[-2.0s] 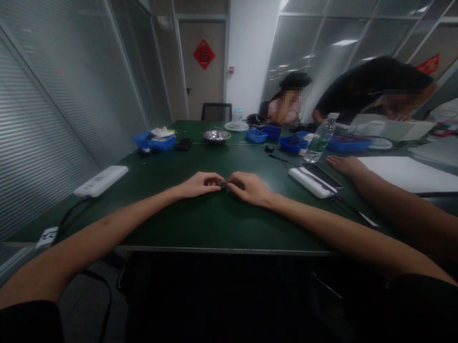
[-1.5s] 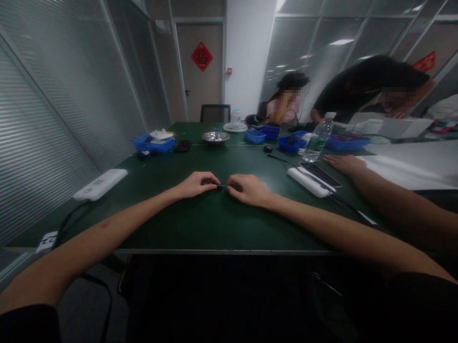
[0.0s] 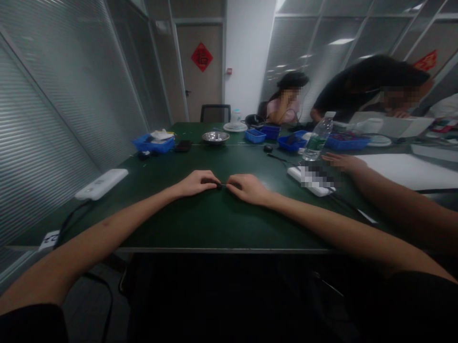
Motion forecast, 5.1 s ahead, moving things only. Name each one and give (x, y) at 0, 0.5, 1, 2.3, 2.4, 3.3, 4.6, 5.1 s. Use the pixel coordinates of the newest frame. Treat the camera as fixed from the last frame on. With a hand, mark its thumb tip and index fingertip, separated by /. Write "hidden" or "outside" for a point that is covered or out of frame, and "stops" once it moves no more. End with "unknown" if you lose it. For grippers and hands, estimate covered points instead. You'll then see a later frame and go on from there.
small black plastic part: (219, 187) (190, 177) (190, 175) (171, 165) (171, 165) (172, 166) (172, 166) (215, 184)
left hand: (215, 185)/(220, 183) (185, 163)/(187, 163) (191, 174)/(194, 173) (166, 158)/(166, 155) (165, 157)/(166, 155) (172, 165)/(174, 163) (172, 167)/(173, 163) (211, 183)/(214, 181)

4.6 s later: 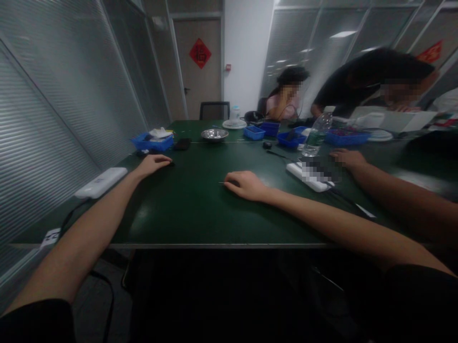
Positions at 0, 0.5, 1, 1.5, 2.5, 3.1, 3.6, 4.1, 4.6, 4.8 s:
small black plastic part: (171, 164) (214, 181) (219, 184) (220, 185) (158, 161) (164, 161) (163, 162) (180, 165) (215, 183) (216, 183)
left hand: (171, 165)/(172, 161) (210, 180)/(213, 178) (216, 185)/(219, 182) (216, 187)/(221, 181) (158, 160)/(158, 159) (161, 162)/(161, 158) (162, 162)/(162, 159) (176, 166)/(177, 164) (212, 184)/(215, 181) (212, 183)/(216, 181)

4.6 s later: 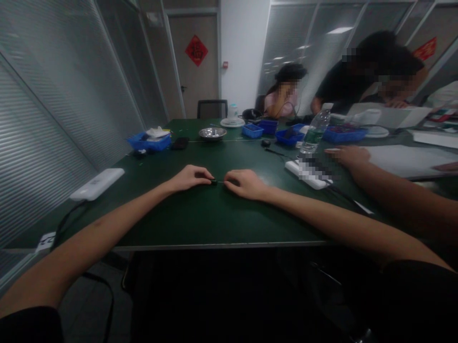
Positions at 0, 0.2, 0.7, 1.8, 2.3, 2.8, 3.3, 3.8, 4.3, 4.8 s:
small black plastic part: (214, 182) (215, 182) (217, 183) (214, 180) (170, 161) (168, 161) (167, 162) (165, 162) (216, 181) (214, 180)
left hand: (211, 183)/(214, 180) (211, 183)/(214, 180) (213, 185)/(217, 182) (212, 181)/(216, 180) (169, 163)/(172, 160) (156, 162)/(154, 163) unknown

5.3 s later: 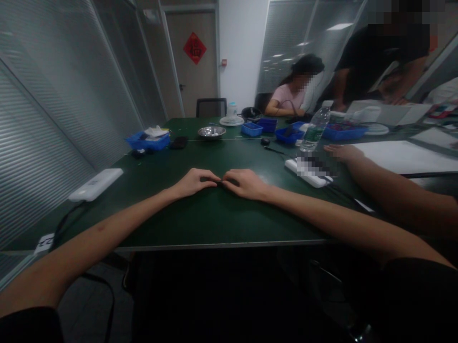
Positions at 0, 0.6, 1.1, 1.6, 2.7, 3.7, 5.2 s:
small black plastic part: (219, 182) (214, 182) (196, 169) (155, 158) (153, 160) (214, 182) (219, 184)
left hand: (216, 186)/(222, 181) (212, 182)/(215, 178) (192, 172)/(195, 168) (151, 163)/(152, 157) (153, 161)/(152, 159) (210, 182)/(213, 181) (215, 186)/(221, 183)

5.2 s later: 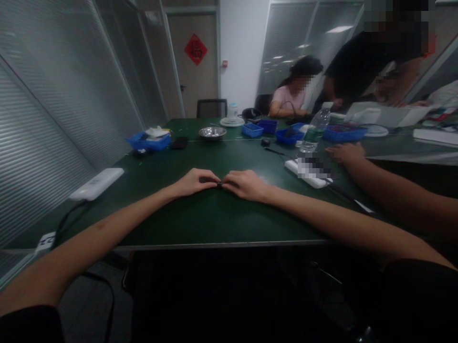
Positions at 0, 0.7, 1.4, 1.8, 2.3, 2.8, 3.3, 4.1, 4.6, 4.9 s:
small black plastic part: (220, 184) (217, 182) (214, 180) (219, 184) (213, 178) (163, 159) (160, 160) (159, 160) (211, 177) (216, 181)
left hand: (216, 186)/(221, 183) (218, 189)/(222, 188) (211, 182)/(216, 179) (216, 188)/(221, 183) (210, 179)/(216, 177) (161, 160)/(162, 157) (159, 160)/(159, 157) (159, 162)/(158, 159) (207, 178)/(210, 174) (212, 183)/(216, 179)

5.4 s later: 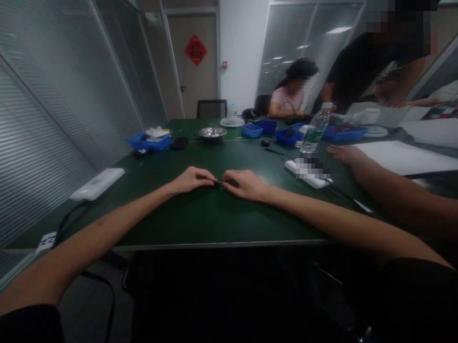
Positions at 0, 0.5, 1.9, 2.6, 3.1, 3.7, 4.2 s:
small black plastic part: (217, 184) (217, 184) (163, 159) stops
left hand: (213, 185)/(218, 183) (215, 188)/(221, 179) (161, 161)/(161, 158) (162, 159)/(163, 159) (161, 161)/(162, 159) stops

